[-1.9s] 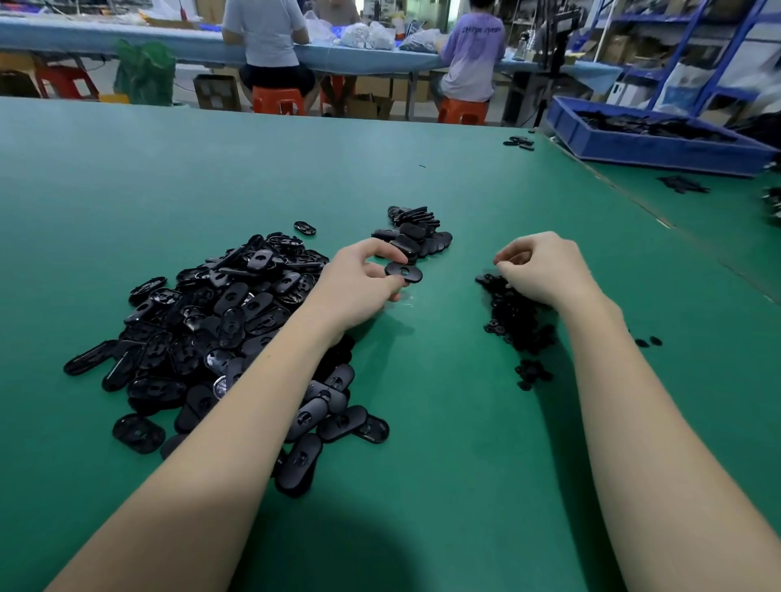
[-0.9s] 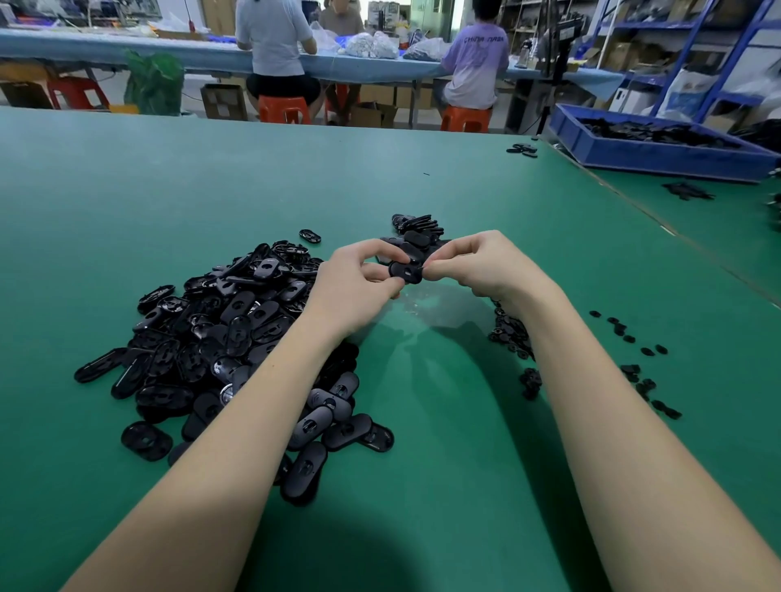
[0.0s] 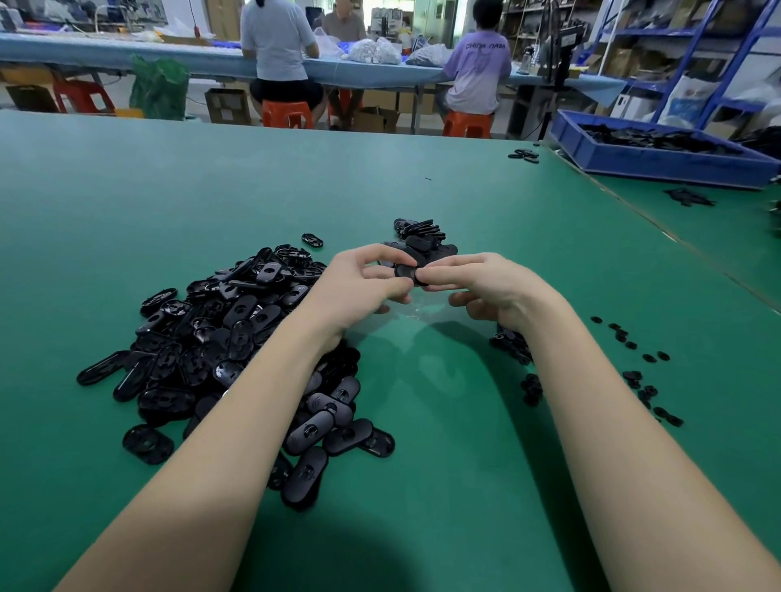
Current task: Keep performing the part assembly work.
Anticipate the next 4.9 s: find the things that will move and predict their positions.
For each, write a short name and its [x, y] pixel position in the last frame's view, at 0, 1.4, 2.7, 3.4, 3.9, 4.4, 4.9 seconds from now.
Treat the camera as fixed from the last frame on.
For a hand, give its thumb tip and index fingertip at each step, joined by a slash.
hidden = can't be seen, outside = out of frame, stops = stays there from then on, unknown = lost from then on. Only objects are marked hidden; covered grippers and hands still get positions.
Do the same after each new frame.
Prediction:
black oval plastic plate: hidden hidden [347, 288] [349, 293] [370, 290] [398, 286] [404, 289]
left hand: [408, 284]/[415, 266] [398, 283]/[397, 271] [337, 253]/[356, 255] [359, 294]/[350, 286] [364, 292]/[376, 275] [395, 295]/[400, 277] [399, 298]/[404, 279]
right hand: [414, 276]/[417, 275] [407, 280]/[415, 269] [391, 307]/[391, 310] [389, 310]/[389, 316] [395, 289]/[394, 291] [436, 265]/[435, 274] [488, 294]/[479, 291]

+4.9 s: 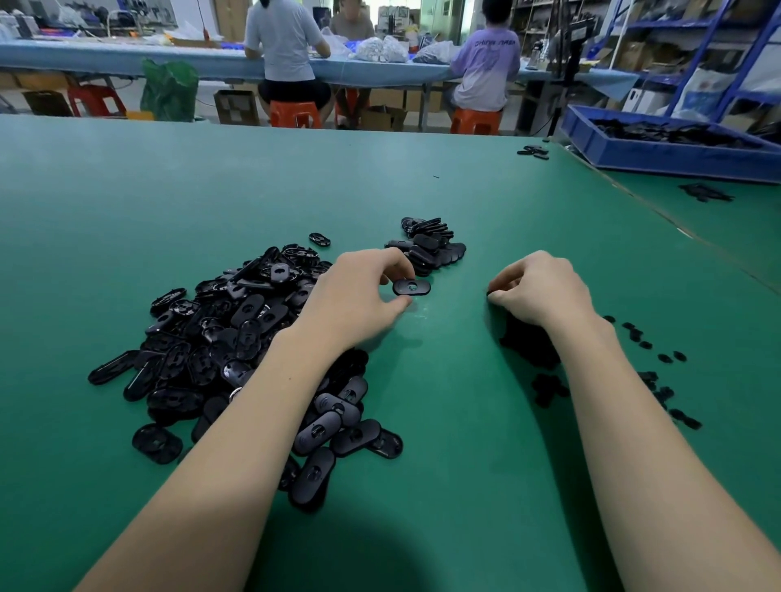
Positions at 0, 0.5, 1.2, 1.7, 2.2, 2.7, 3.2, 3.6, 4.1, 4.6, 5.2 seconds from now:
black oval plastic plate: [411, 288] [410, 285] [411, 285] [414, 275] [404, 272] [402, 276] [416, 257] [421, 245] hidden hidden hidden
black oval plastic plate: hidden hidden hidden hidden hidden hidden hidden hidden [358, 360] [357, 360] [407, 280]
small black round insert: [491, 294] [418, 280] [416, 284] hidden hidden hidden hidden hidden hidden hidden hidden
left hand: [407, 297]/[412, 278] [412, 293]/[409, 272] [421, 288]/[415, 271] [413, 282]/[425, 271] [409, 279]/[412, 270] [409, 281]/[406, 276] [383, 265]/[387, 261] [383, 280]/[388, 283] [375, 256]/[386, 280] [377, 264]/[385, 285] [413, 282]/[416, 299]
right hand: [497, 293]/[488, 290] [425, 280]/[423, 280] [423, 287]/[423, 282] [411, 284]/[424, 280] [413, 279]/[425, 279] [413, 284]/[422, 281] [426, 262]/[434, 259] [420, 252]/[426, 246] [370, 348]/[375, 345] [362, 351]/[368, 347] [423, 279]/[420, 278]

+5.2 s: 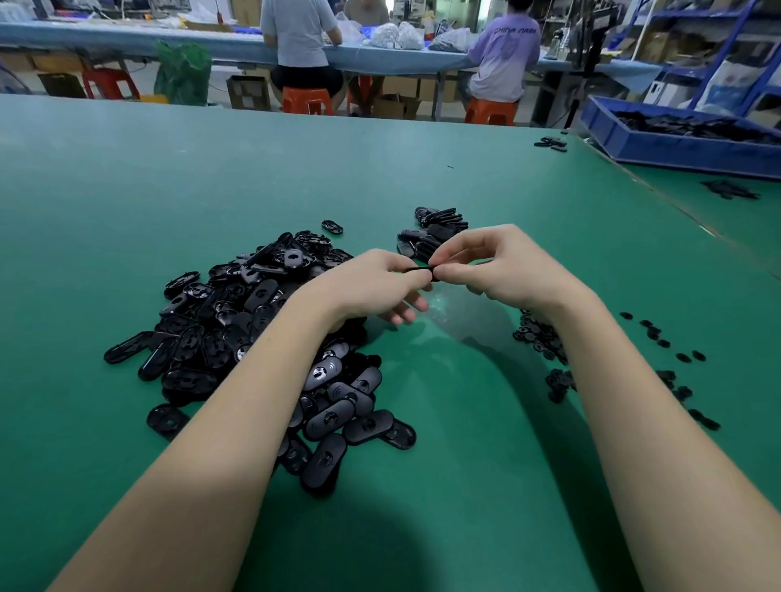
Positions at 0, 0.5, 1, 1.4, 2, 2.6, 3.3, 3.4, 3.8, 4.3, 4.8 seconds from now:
small black round insert: [506, 287] [506, 287] [507, 286] [508, 279] [510, 284] [449, 253] [430, 257] [431, 256] [432, 256] hidden hidden
left hand: [427, 272]/[429, 289] [426, 284]/[435, 269] [431, 267]/[432, 271] [419, 273]/[429, 262] [409, 272]/[420, 259] [415, 263]/[422, 250] [422, 264]/[422, 247] [421, 265]/[422, 246] [422, 267]/[423, 246] [418, 269]/[417, 248] [415, 277]/[409, 255]
right hand: [438, 269]/[434, 268] [515, 274]/[503, 274] [520, 283]/[511, 281] [523, 278]/[503, 269] [524, 286]/[507, 277] [449, 258]/[449, 254] [435, 256]/[438, 257] [434, 255]/[437, 255] [435, 256]/[439, 255] [427, 249]/[439, 260] [433, 267]/[435, 265]

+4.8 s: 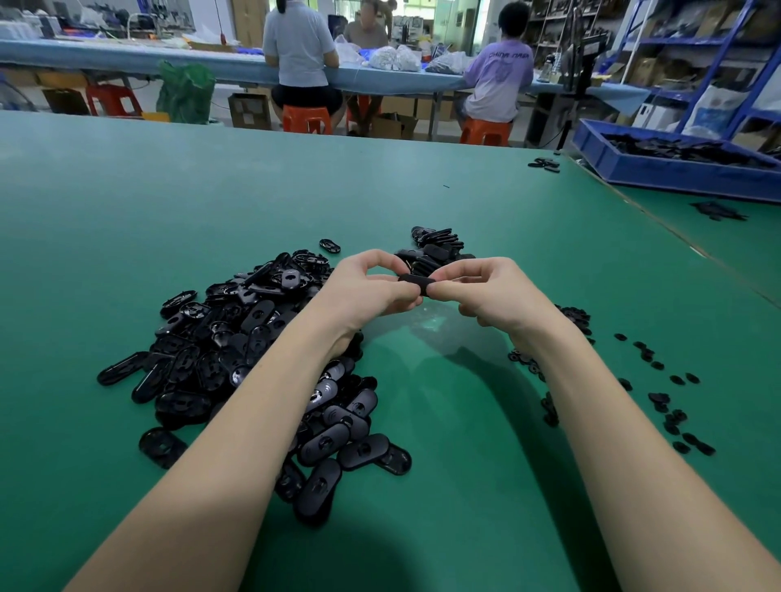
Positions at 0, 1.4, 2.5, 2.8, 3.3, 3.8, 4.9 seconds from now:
left hand: [411, 298]/[404, 276] [414, 291]/[423, 282] [413, 302]/[414, 288] [414, 299]/[418, 285] [413, 286]/[412, 267] [415, 290]/[419, 271] [416, 310]/[420, 296]
right hand: [428, 289]/[431, 286] [429, 293]/[435, 291] [419, 293]/[430, 297] [423, 294]/[430, 293] [441, 265]/[441, 266] [433, 274]/[435, 276] [423, 301]/[434, 301]

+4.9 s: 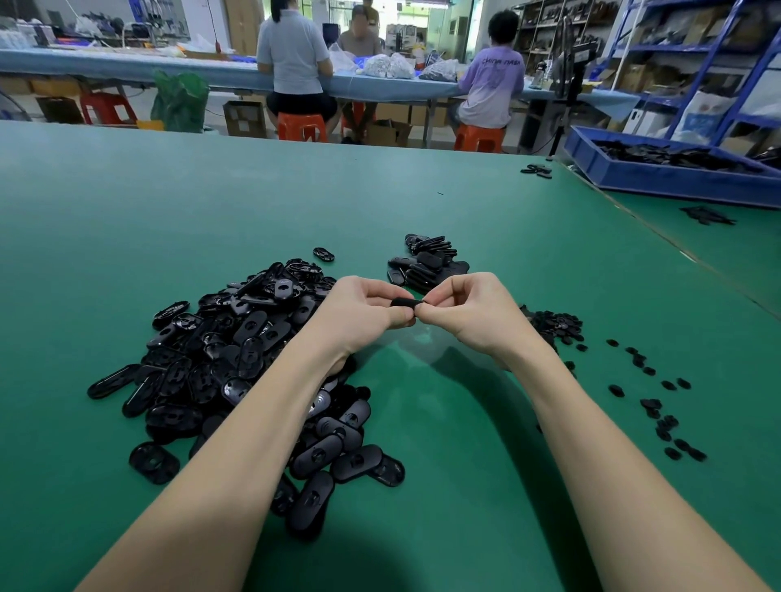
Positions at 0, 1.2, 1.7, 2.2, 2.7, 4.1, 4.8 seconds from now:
black oval plastic plate: [409, 303] [426, 263] hidden hidden hidden hidden hidden
black oval plastic plate: hidden hidden [346, 342] [390, 323] [425, 331] [426, 289] [425, 290]
left hand: [409, 318]/[413, 304] [392, 275]/[404, 281] [366, 261]/[379, 271] [380, 278]/[389, 283] [418, 321]/[423, 309] [418, 298]/[416, 278] [418, 306]/[424, 283]
right hand: [416, 310]/[427, 309] [435, 271]/[431, 273] [348, 347]/[353, 338] [400, 322]/[403, 314] [441, 299]/[437, 302] [442, 286]/[438, 288] [431, 289]/[439, 286]

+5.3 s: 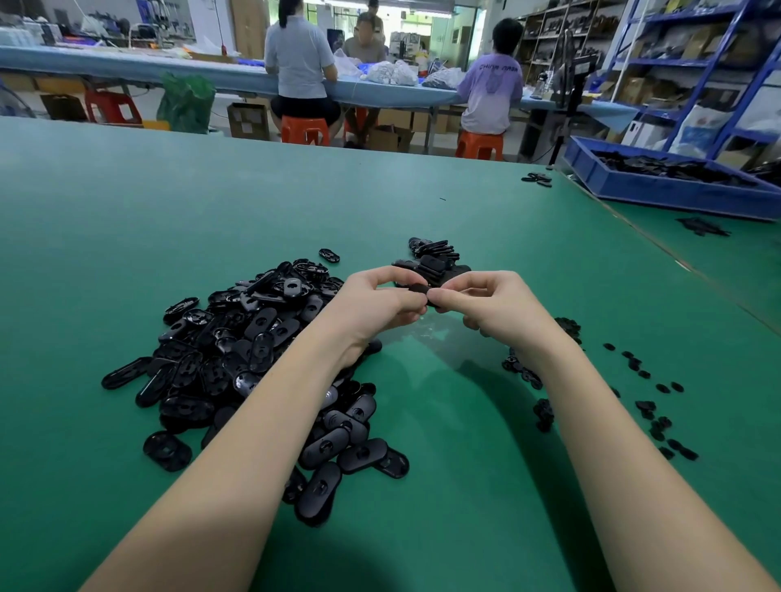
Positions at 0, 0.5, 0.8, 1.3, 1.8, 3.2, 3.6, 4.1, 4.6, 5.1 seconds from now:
black oval plastic plate: [421, 290] [420, 294] [421, 298] [414, 293] [435, 265] hidden hidden hidden hidden hidden
black oval plastic plate: [370, 348] [370, 348] [370, 348] [370, 348] [370, 348] [417, 301] stops
small black round insert: hidden hidden hidden hidden hidden hidden hidden [500, 326] [469, 300] [430, 302]
left hand: [420, 307]/[425, 289] [420, 308]/[420, 292] [422, 310]/[420, 298] [406, 294]/[411, 285] [399, 278]/[402, 280] [404, 299]/[415, 292] [409, 289]/[422, 295] [400, 294]/[419, 299] [403, 312]/[419, 298] [410, 314]/[423, 297]
right hand: [428, 288]/[438, 299] [431, 300]/[438, 302] [427, 304]/[438, 308] [421, 301]/[425, 288] [438, 259]/[443, 261] [430, 293]/[435, 290] [510, 320]/[511, 317] [511, 321]/[505, 318] [468, 305]/[469, 298] [434, 304]/[437, 302]

